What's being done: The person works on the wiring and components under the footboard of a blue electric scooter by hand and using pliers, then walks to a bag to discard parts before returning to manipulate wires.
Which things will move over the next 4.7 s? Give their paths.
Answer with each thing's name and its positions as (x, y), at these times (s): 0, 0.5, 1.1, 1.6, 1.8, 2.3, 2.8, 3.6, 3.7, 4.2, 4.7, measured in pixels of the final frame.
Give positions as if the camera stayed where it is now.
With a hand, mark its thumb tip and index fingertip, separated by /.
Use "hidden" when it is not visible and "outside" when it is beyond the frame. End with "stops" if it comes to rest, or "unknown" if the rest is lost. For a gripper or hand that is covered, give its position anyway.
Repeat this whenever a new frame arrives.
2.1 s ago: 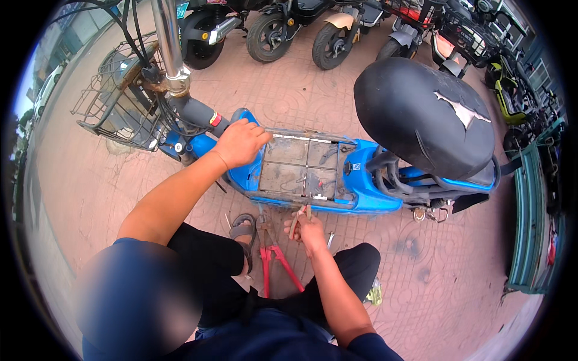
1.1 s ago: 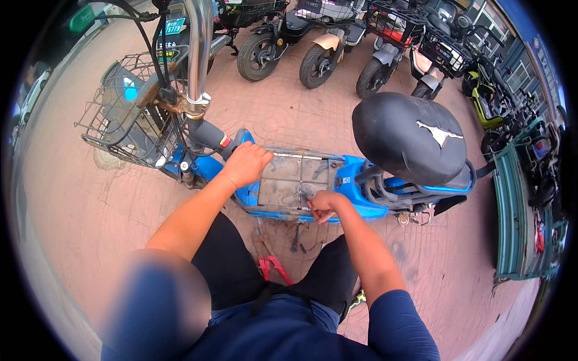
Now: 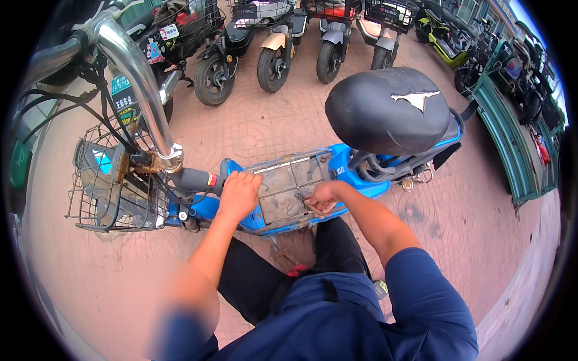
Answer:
red-handled pliers: (310, 205) (310, 203) (311, 208) (312, 205) (312, 203) (315, 205) (316, 204) (317, 205) (317, 206) (313, 208) (319, 214)
left hand: (255, 187)/(258, 182) (258, 199)/(263, 190) (293, 222)/(290, 215) (299, 199)/(307, 204) (298, 197)/(307, 202) (303, 192)/(311, 200) (303, 193)/(312, 201) (305, 191)/(313, 198) (304, 192)/(312, 199) (295, 195)/(298, 194) (244, 197)/(240, 188)
right hand: (307, 203)/(312, 211) (303, 197)/(309, 211) (304, 203)/(308, 213) (306, 200)/(312, 210) (306, 198)/(314, 209) (310, 203)/(317, 212) (311, 202)/(318, 212) (313, 204)/(318, 212) (312, 204)/(318, 213) (312, 204)/(313, 214) (326, 221)/(333, 219)

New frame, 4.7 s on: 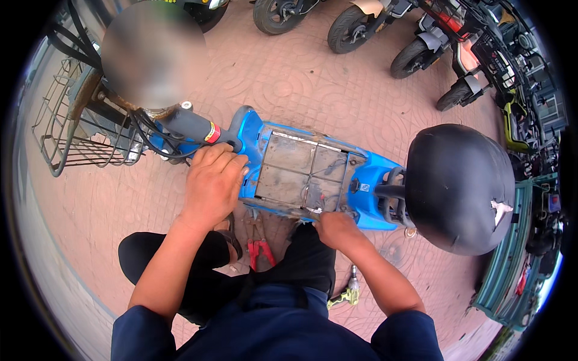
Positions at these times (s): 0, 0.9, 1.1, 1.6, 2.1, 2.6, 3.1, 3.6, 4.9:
red-handled pliers: (315, 215) (307, 206) (317, 202) (313, 198) (306, 200) (280, 197) (284, 196) (287, 198) (318, 220)
left hand: (243, 171)/(244, 158) (248, 188)/(253, 180) (250, 185)/(254, 178) (248, 186)/(251, 180) (245, 184)/(247, 179) stops
right hand: (319, 226)/(325, 227) (320, 214)/(321, 213) (325, 212)/(326, 212) (316, 212)/(320, 209) (307, 211)/(314, 203) (288, 201)/(290, 202) (293, 204)/(294, 201) (294, 208)/(296, 202) (315, 224)/(317, 214)

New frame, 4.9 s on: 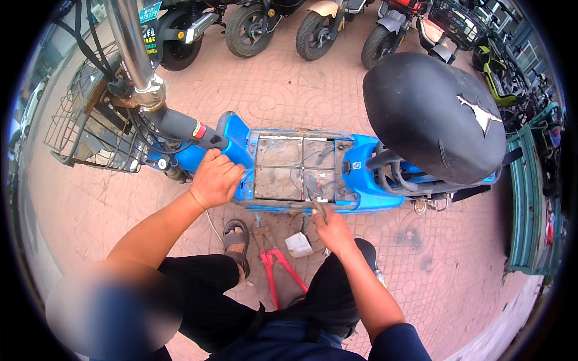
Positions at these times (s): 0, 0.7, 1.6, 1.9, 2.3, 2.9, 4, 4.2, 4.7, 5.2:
red-handled pliers: (319, 209) (282, 250) (298, 243) (299, 233) (283, 213) (277, 204) stops
left hand: (239, 177)/(241, 171) (256, 196)/(257, 192) (278, 196)/(282, 189) (281, 190)/(285, 183) (274, 185)/(279, 179) (278, 174)/(280, 169) (296, 178)/(283, 170) (296, 176)/(282, 171) (299, 173)/(287, 167) (300, 175)/(289, 170)
right hand: (315, 213)/(317, 205) (279, 256)/(277, 258) (292, 248)/(292, 246) (296, 235)/(291, 233) (282, 216)/(273, 214) (277, 205)/(269, 202) (284, 194)/(267, 195) (285, 196)/(267, 196) stops

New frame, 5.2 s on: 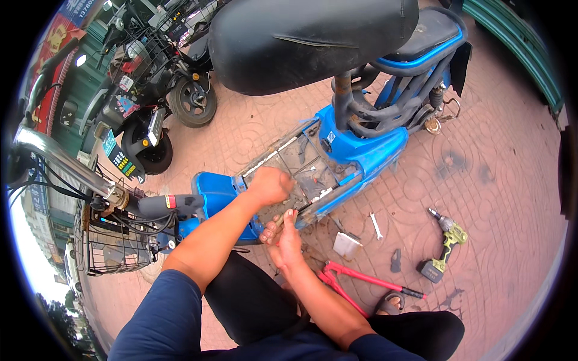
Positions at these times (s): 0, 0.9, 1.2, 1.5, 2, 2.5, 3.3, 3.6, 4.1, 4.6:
red-handled pliers: (284, 218) (284, 218) (285, 218) (286, 218) (251, 194) (319, 200) (376, 188) (385, 182) (286, 208) (291, 206)
short black wire piece: hidden (285, 187) (288, 186) (288, 186) (226, 148) (305, 169) hidden hidden hidden hidden
left hand: (293, 184)/(283, 186) (271, 190)/(271, 180) (273, 212)/(271, 184) (277, 214)/(271, 191) (282, 209)/(274, 192) (282, 218)/(270, 189) (285, 217)/(270, 191) (286, 216)/(269, 191) (271, 203)/(269, 193) (270, 202)/(269, 193)
right hand: (292, 210)/(277, 220) (290, 208)/(277, 218) (291, 208)/(278, 217) (292, 211)/(278, 219) (247, 201)/(227, 223) (322, 190)/(309, 198) (371, 202)/(374, 205) (380, 192)/(374, 193) (288, 209)/(278, 211) (293, 204)/(287, 207)

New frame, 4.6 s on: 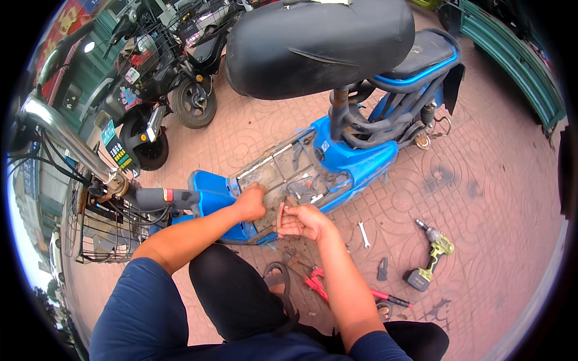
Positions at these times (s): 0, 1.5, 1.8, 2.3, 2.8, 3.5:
left hand: (262, 206)/(262, 196) (269, 227)/(264, 197) (264, 229)/(260, 201) (266, 231)/(259, 201) (265, 229)/(259, 201) (270, 231)/(260, 201)
right hand: (286, 208)/(279, 211) (292, 195)/(286, 204) (290, 195)/(284, 205) stops

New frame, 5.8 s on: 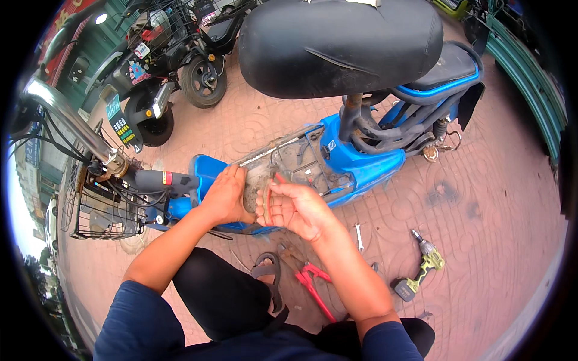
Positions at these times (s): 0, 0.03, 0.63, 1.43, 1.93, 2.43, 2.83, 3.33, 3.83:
red-handled pliers: (272, 188) (272, 188) (397, 243) (400, 241) (396, 242) (391, 238) (403, 239) (399, 241) (404, 244)
dusty lead-acid battery: (257, 187) (257, 187) (377, 240) (407, 236) stops
left hand: (254, 214)/(247, 173) (253, 213)/(244, 170) (358, 262)/(362, 227) (411, 225)/(415, 213) (399, 216)/(399, 217) (399, 217)/(393, 224) (403, 219)/(395, 225) (403, 225)/(397, 230) (399, 228)/(394, 232)
right hand: (275, 183)/(267, 187) (273, 183)/(265, 186) (403, 246)/(390, 244) (402, 246)/(391, 244) (396, 242)/(385, 247) (388, 241)/(380, 245) (400, 242)/(395, 243) (398, 243)/(395, 243) (401, 254)/(398, 253)

